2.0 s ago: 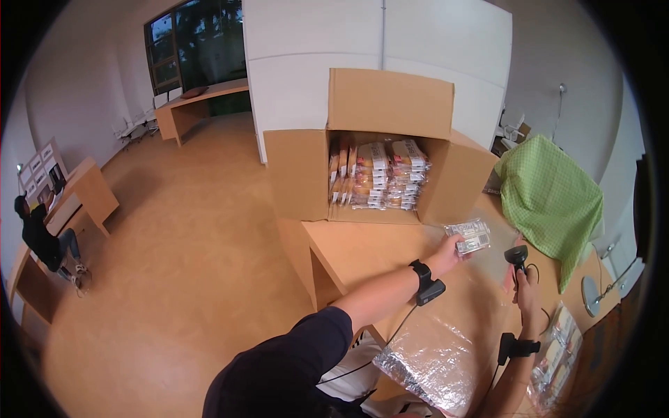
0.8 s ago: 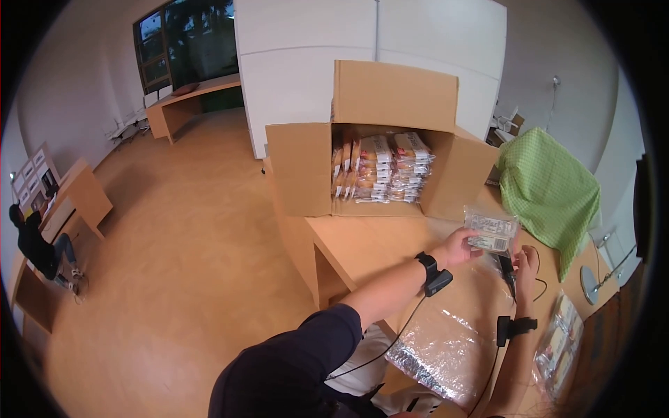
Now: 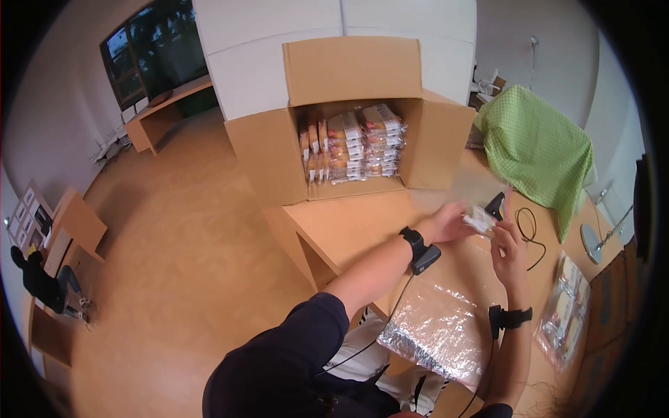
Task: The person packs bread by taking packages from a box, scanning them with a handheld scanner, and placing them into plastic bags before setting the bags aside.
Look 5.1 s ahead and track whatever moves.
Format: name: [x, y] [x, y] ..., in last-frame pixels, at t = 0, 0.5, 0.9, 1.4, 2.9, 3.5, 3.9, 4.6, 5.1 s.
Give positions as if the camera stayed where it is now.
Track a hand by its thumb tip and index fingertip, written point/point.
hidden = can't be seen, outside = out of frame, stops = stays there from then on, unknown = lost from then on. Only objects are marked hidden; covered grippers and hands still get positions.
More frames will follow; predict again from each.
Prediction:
wrapped white toast slice: [480, 219] [476, 225] [482, 225] [486, 240] [519, 298] [524, 289] [494, 348] [452, 383] [447, 359]
clear plastic zip bag: [441, 324] [441, 324] [441, 324] [441, 324] [441, 324] [457, 300] [455, 293] [469, 304] [472, 305]
left hand: [469, 201]/[481, 209] [470, 207]/[480, 209] [468, 206]/[479, 211] [469, 225]/[478, 224] [423, 352]/[453, 334] [430, 333]/[445, 324] [438, 326]/[437, 321] [470, 329]/[466, 325] [451, 345]/[472, 333]
right hand: [496, 241]/[495, 231] [504, 249]/[501, 225] [496, 242]/[494, 236] [506, 238]/[500, 234] [539, 294]/[528, 288] [545, 290]/[528, 288] [524, 332]/[511, 329] [474, 377]/[478, 352] [468, 349]/[484, 324]

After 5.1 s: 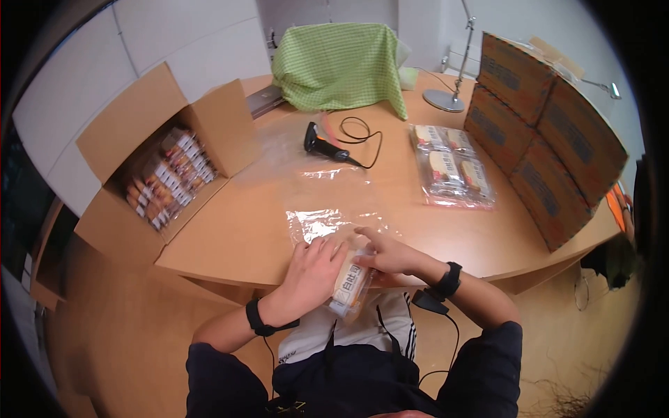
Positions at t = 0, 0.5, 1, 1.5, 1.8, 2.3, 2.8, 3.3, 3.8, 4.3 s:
wrapped white toast slice: [350, 280] [342, 281] [335, 278] [326, 240] [307, 215] [289, 198] [287, 203] [284, 207] [293, 206] [292, 205]
clear plastic zip bag: [334, 225] [331, 224] [333, 222] [329, 220] [326, 222] [321, 222] [319, 225] [329, 230] [318, 242] [318, 242]
left hand: [333, 269]/[342, 246] [320, 277]/[328, 252] [322, 276]/[332, 253] [330, 261]/[333, 242] [332, 252]/[339, 230] [331, 258]/[337, 237] [328, 260]/[334, 240] [286, 218]/[282, 198] [297, 211]/[298, 190] [274, 199]/[273, 185]
right hand: [356, 260]/[360, 230] [360, 263]/[358, 252] [345, 309]/[341, 274] [346, 274]/[327, 248] [327, 240]/[317, 215] [300, 219]/[312, 195] [302, 218]/[311, 196] [323, 262]/[324, 242] [347, 228]/[349, 219] [354, 217]/[353, 222]

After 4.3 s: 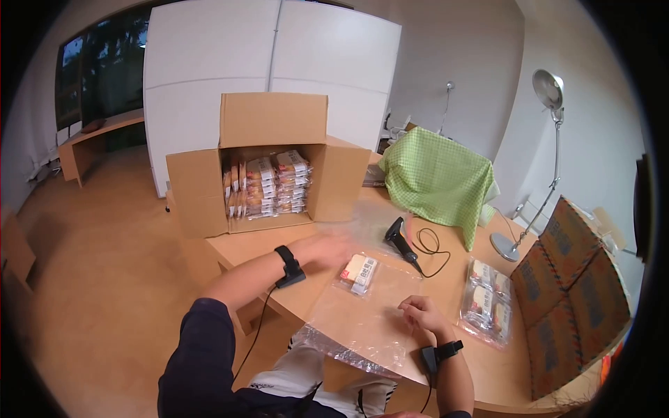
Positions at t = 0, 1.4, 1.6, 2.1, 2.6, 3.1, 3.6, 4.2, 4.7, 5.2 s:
black handheld barcode scanner: [400, 241] [400, 241] [400, 241] [400, 241] [400, 241] [401, 240] [413, 222] [430, 227] [420, 236] [419, 236]
wrapped white toast slice: hidden [348, 210] [385, 234] [406, 278] [385, 244] [372, 232] stops
left hand: [348, 261]/[351, 250] [333, 195]/[337, 190] [370, 216]/[371, 220] [392, 268]/[399, 265] [375, 241]/[381, 239] [363, 233]/[367, 230] stops
right hand: [404, 307]/[400, 311] [418, 301]/[411, 304] [419, 301]/[412, 300] [416, 295]/[411, 299] [414, 265]/[410, 266] [402, 259]/[411, 238] [415, 245]/[420, 231] [422, 236]/[423, 234] [417, 248]/[422, 247] [414, 248]/[420, 248]

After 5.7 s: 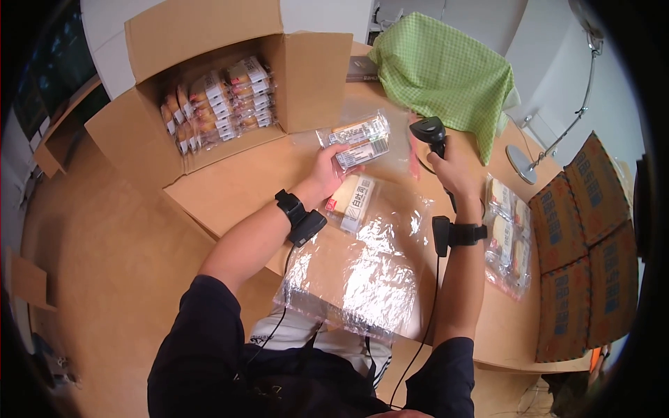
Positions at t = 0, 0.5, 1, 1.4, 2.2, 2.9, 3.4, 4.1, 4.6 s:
black handheld barcode scanner: [433, 139] [415, 157] [412, 158] [413, 153] [417, 163] [420, 172] stops
wrapped white toast slice: [355, 141] [361, 141] [371, 149] [388, 171] [385, 169] [415, 350] [391, 372] [403, 303] [418, 260]
clear plastic zip bag: [355, 259] [355, 259] [355, 259] [355, 259] [355, 259] [355, 259] [363, 254] [385, 261] [389, 262]
left hand: [344, 145]/[357, 141] [346, 147]/[359, 141] [359, 156]/[364, 142] [369, 185]/[393, 170] [381, 189]/[385, 155] [357, 306]/[382, 284] [354, 310]/[376, 299] [401, 304]/[411, 290] [399, 304]/[411, 291]
right hand: [430, 153]/[441, 149] [414, 177]/[423, 153] [412, 178]/[422, 152] [411, 181]/[421, 153] [403, 167]/[433, 128] [431, 342]/[427, 318] [405, 372]/[404, 338] [414, 345]/[432, 307] [386, 327]/[391, 308]

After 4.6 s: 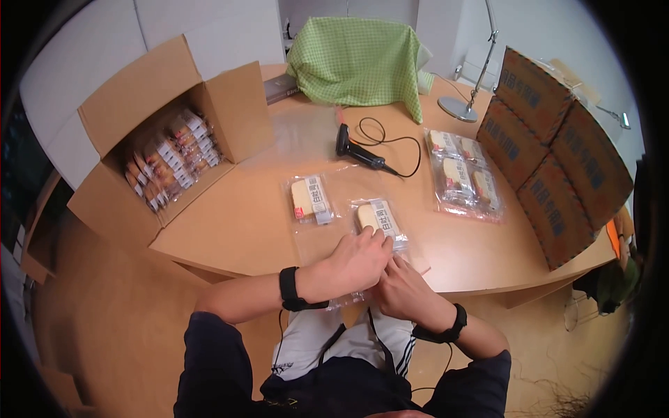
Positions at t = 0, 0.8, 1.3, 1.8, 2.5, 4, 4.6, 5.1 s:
black handheld barcode scanner: [356, 150] [356, 150] [356, 150] [356, 150] [356, 150] [356, 150] [346, 145] [353, 126]
wrapped white toast slice: [378, 220] [358, 185] [321, 178] stops
wrapped white toast slice: hidden hidden hidden hidden hidden [301, 126] [305, 160] [292, 162]
clear plastic zip bag: [350, 230] [339, 225] [307, 224] stops
left hand: [375, 262]/[381, 246] [389, 255]/[390, 230] [315, 205]/[303, 183] [277, 196]/[273, 173] [140, 157]/[129, 147] [271, 138]/[274, 134] [295, 160]/[300, 154] [281, 151]/[296, 151]
right hand: [375, 289]/[372, 269] [365, 265]/[365, 241] [374, 255]/[371, 239] [341, 212]/[340, 195] [361, 184]/[358, 179] [329, 134]/[322, 119] [359, 157]/[356, 136] [356, 142]/[361, 128]

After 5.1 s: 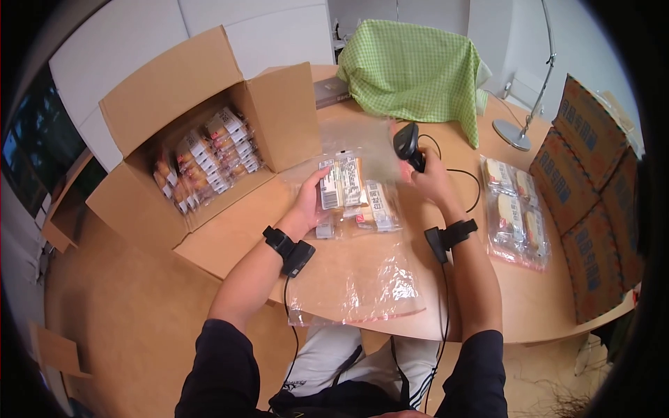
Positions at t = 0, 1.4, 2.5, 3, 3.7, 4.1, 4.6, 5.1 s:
black handheld barcode scanner: [411, 149] [389, 171] [407, 170] [407, 169] [416, 178] stops
wrapped white toast slice: [341, 183] [325, 152] [312, 171] [312, 179] [344, 188] [394, 229] [422, 329] [406, 336]
left hand: [330, 169]/[346, 171] [327, 169]/[320, 154] [310, 167]/[329, 162] [316, 170]/[336, 171] [346, 188]/[361, 200] [358, 212]/[372, 208] [333, 316]/[350, 292] [326, 307]/[331, 292]
right hand: [413, 168]/[419, 152] [380, 182]/[385, 188] [411, 187]/[418, 169] [411, 180]/[418, 160] [365, 188]/[367, 188] [429, 228]/[420, 218] [452, 333]/[449, 307] [431, 352]/[423, 340]

